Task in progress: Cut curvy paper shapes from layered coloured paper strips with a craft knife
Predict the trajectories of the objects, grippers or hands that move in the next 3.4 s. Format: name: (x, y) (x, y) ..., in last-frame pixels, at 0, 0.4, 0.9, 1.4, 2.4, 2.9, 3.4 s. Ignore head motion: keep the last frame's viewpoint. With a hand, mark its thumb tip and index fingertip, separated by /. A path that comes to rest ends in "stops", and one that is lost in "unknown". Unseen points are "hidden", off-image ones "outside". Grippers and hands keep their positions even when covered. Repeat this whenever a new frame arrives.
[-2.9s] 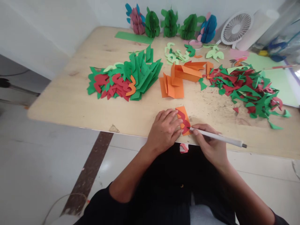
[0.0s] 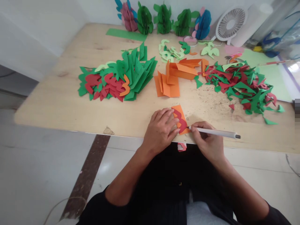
white pen-style craft knife: (214, 132) (214, 132) (214, 136) (211, 138) (220, 136) (207, 143) (201, 151)
right hand: (192, 128)/(192, 130) (192, 126)/(192, 128) (191, 132)/(191, 133) (189, 133)/(189, 135) (194, 131)/(193, 133) (188, 133)/(184, 128) (187, 134)/(182, 130)

